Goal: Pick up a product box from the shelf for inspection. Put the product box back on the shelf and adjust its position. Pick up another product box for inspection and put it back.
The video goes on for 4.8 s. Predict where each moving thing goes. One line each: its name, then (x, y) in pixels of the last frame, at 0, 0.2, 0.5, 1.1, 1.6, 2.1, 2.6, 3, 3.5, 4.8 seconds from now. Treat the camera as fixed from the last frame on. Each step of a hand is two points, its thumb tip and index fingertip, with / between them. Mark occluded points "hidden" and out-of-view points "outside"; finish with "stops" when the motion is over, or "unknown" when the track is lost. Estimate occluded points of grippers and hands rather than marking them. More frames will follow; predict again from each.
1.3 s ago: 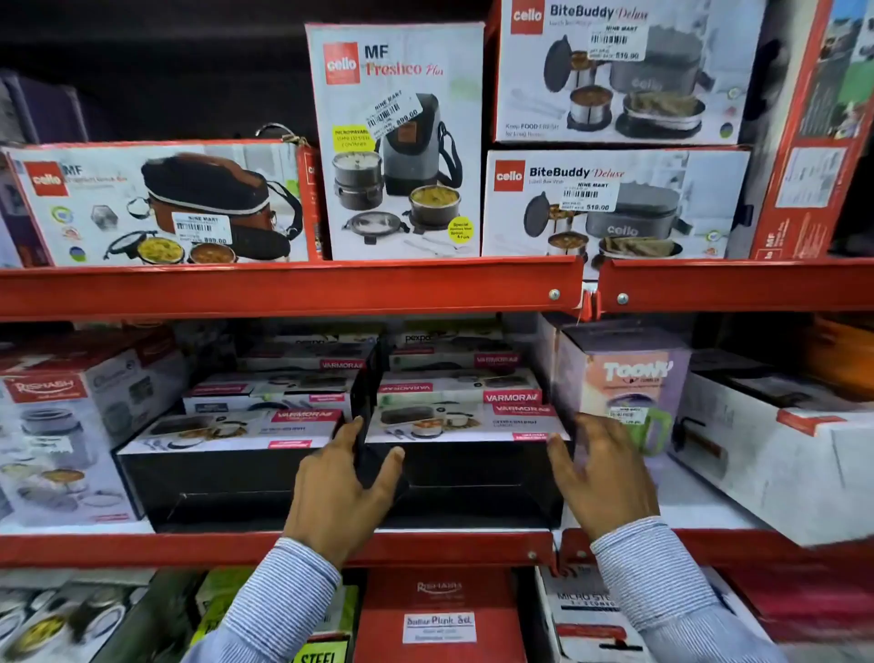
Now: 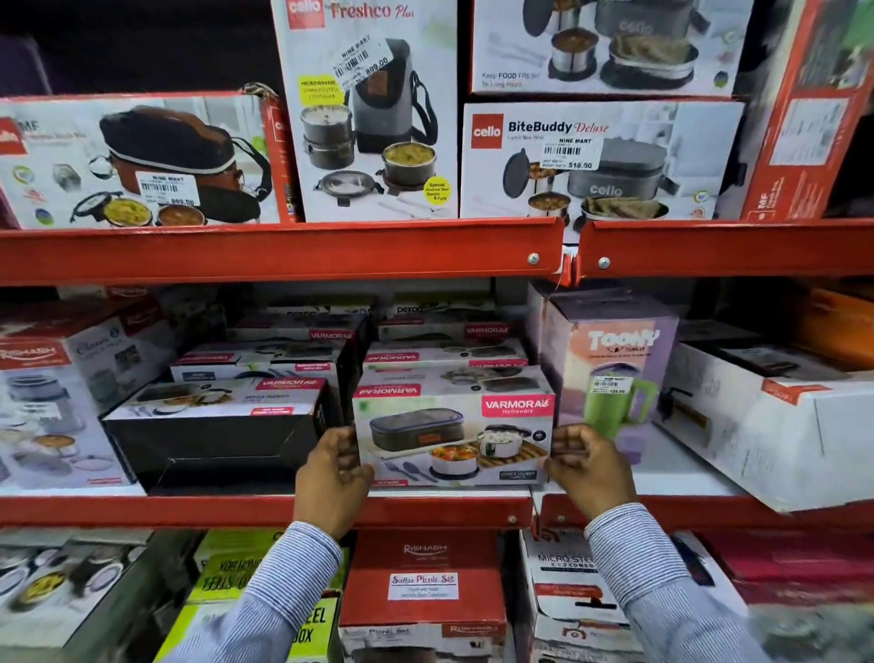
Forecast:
Varmora lunch box carton: (221, 433) (221, 433) (221, 433) (198, 441) (194, 432) (210, 408) (231, 439) (235, 443) (221, 442) (221, 442)
left hand: (366, 471)/(364, 437) (369, 475)/(362, 440) (340, 471)/(326, 426) (121, 473)/(100, 434) (91, 419)/(108, 435) (103, 454)/(89, 415) (125, 485)/(122, 448) (141, 481)/(138, 444) (96, 476)/(81, 447) (381, 470)/(343, 422)
right hand: (540, 470)/(548, 442) (539, 473)/(551, 448) (516, 451)/(520, 432) (261, 428)/(321, 399) (269, 394)/(315, 390) (296, 443)/(316, 410) (308, 474)/(327, 450) (310, 483)/(333, 457) (317, 494)/(328, 469) (561, 499)/(549, 448)

